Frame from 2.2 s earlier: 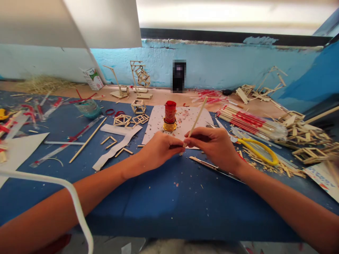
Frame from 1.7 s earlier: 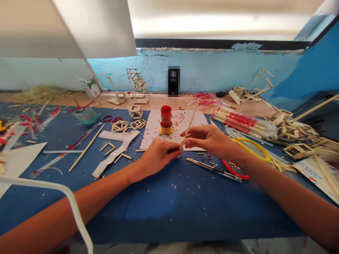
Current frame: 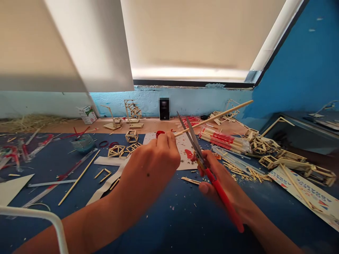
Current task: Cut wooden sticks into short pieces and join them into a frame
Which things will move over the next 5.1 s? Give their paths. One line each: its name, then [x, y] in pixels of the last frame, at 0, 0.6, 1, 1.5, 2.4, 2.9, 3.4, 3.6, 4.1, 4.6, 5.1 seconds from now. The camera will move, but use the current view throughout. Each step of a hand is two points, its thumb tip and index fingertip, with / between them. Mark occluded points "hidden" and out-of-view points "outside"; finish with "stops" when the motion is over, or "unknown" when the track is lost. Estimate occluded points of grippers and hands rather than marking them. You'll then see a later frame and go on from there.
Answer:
red and yellow handled scissors: [206, 168] [199, 165] [197, 165] [209, 167] [210, 169] [216, 170] [215, 159] [230, 182] stops
long wooden stick: [213, 118] [214, 130] [209, 133] [226, 132] [222, 134] [178, 71] [197, 118] [204, 136] [193, 146] stops
short wooden stick: hidden [181, 141] [181, 143] [200, 142] hidden hidden hidden hidden [183, 148] [184, 153] [188, 161]
left hand: [157, 149]/[170, 144] [160, 154]/[167, 157] [164, 153]/[168, 154] [181, 146]/[187, 142] [187, 149]/[193, 143] [153, 111]/[152, 112] unknown
right hand: [197, 181]/[196, 162] [190, 177]/[191, 161] [187, 170]/[193, 165] [197, 171]/[196, 166] [198, 177]/[199, 172] [206, 178]/[201, 160] [215, 162]/[221, 159] [223, 162]/[224, 163] [201, 148]/[196, 152] [196, 148]/[191, 151] [195, 151]/[189, 148]

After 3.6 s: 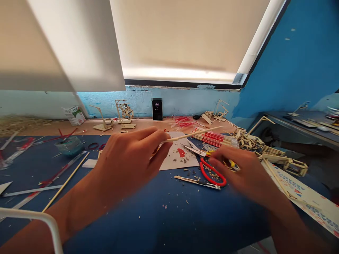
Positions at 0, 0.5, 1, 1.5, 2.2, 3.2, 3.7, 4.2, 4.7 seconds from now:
long wooden stick: [192, 134] [181, 144] [181, 145] [180, 146] [196, 134] [184, 157] [179, 158] [186, 152] [169, 158]
short wooden stick: hidden [171, 147] [173, 152] [176, 159] [149, 149] [128, 162] [170, 149] [174, 171] [167, 170]
left hand: [167, 142]/[166, 145] [172, 148]/[175, 147] [170, 149]/[176, 144] [171, 152]/[174, 150] [156, 148]/[157, 148] [132, 162]/[131, 166] [172, 152]/[174, 164] [182, 168]/[185, 174] [172, 170]/[171, 177]
right hand: [212, 158]/[212, 160] [188, 146]/[184, 150] [184, 146]/[180, 149] [183, 149]/[178, 146] [195, 145]/[193, 148] [189, 160]/[182, 163] [192, 158]/[184, 159] [188, 157]/[187, 147] [169, 160]/[171, 165]

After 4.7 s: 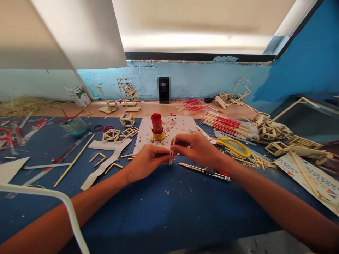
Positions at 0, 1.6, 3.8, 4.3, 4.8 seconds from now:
red and yellow handled scissors: [224, 145] [263, 137] hidden [219, 176] [227, 147]
long wooden stick: [173, 145] [182, 135] [219, 144] [210, 140] [187, 107]
short wooden stick: [171, 157] hidden [222, 156] [212, 147] [178, 112]
left hand: [175, 157]/[175, 165] [164, 148]/[169, 150] [192, 160]/[198, 150] [189, 150]/[195, 142] [165, 117]/[162, 125]
right hand: [173, 147]/[175, 152] [259, 146]/[235, 147] unknown

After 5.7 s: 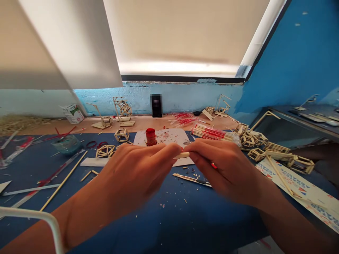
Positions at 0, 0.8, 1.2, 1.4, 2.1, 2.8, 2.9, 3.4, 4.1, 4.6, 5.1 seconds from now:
long wooden stick: [184, 152] [178, 150] [175, 149] [174, 150] hidden hidden hidden hidden hidden hidden hidden
short wooden stick: [181, 156] [176, 156] [175, 155] [175, 156] [124, 159] [123, 161] [128, 163] [166, 172] [185, 135] [163, 140] hidden
red and clear plastic chopstick wrapper: hidden hidden hidden hidden hidden hidden hidden hidden [195, 106] [178, 119] [165, 139]
long wooden stick: hidden hidden hidden hidden hidden hidden hidden hidden [196, 102] [188, 98] [242, 78]
long wooden stick: hidden hidden hidden hidden hidden hidden hidden hidden [195, 102] [187, 97] [241, 77]
left hand: [171, 160]/[176, 156] [172, 155]/[172, 155] [170, 152]/[171, 153] [169, 153]/[170, 153] [126, 161]/[123, 166] [123, 164]/[126, 161] [126, 167]/[131, 163] [159, 172]/[164, 175] [196, 139]/[192, 145] [171, 144]/[162, 166] [160, 168]/[146, 185]
right hand: [191, 156]/[184, 160] [183, 151]/[178, 156] [181, 149]/[172, 150] [181, 150]/[171, 151] [208, 137]/[205, 136] [203, 133]/[204, 133] [200, 134]/[203, 133] [201, 134]/[204, 133] [193, 100]/[199, 100] [181, 96]/[164, 123] [285, 30]/[216, 54]

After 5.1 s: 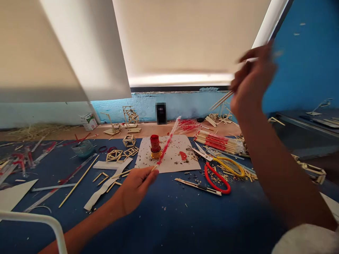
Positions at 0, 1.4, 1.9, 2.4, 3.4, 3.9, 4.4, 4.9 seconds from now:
short wooden stick: hidden hidden hidden [166, 202] [173, 173] [164, 174] stops
long wooden stick: [233, 92] hidden [199, 122] [192, 139] [180, 146] [171, 152] stops

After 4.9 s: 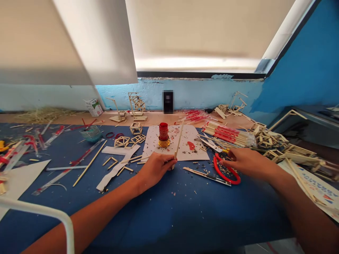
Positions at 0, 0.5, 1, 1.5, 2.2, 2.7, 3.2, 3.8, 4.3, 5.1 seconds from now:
red and yellow handled scissors: [222, 155] [227, 150] [238, 150] [217, 165] [208, 163] [218, 171] [227, 175] [218, 160] [200, 167] [228, 172]
short wooden stick: [174, 162] [174, 158] hidden hidden [195, 136] [204, 143] [217, 152] [188, 163] [177, 167] [177, 166]
long wooden stick: [179, 141] [179, 135] [202, 107] [238, 113] [235, 128] [245, 127] [250, 135] [217, 120] [183, 139] [181, 142]
left hand: [177, 160]/[174, 169] [177, 160]/[172, 170] [176, 138]/[174, 147] [163, 145]/[179, 138] [177, 141]/[182, 134] [191, 147]/[200, 136] [198, 157]/[206, 145] [194, 146]/[198, 153] [182, 162]/[184, 163] [183, 162]/[183, 166]
right hand: [221, 157]/[233, 161] [224, 151]/[233, 154] [248, 167]/[221, 162] [212, 184]/[206, 169] [196, 163]/[200, 169] [205, 180]/[204, 161] [210, 195]/[211, 159] [214, 167]/[217, 168] [198, 172]/[204, 171] [223, 183]/[223, 167]

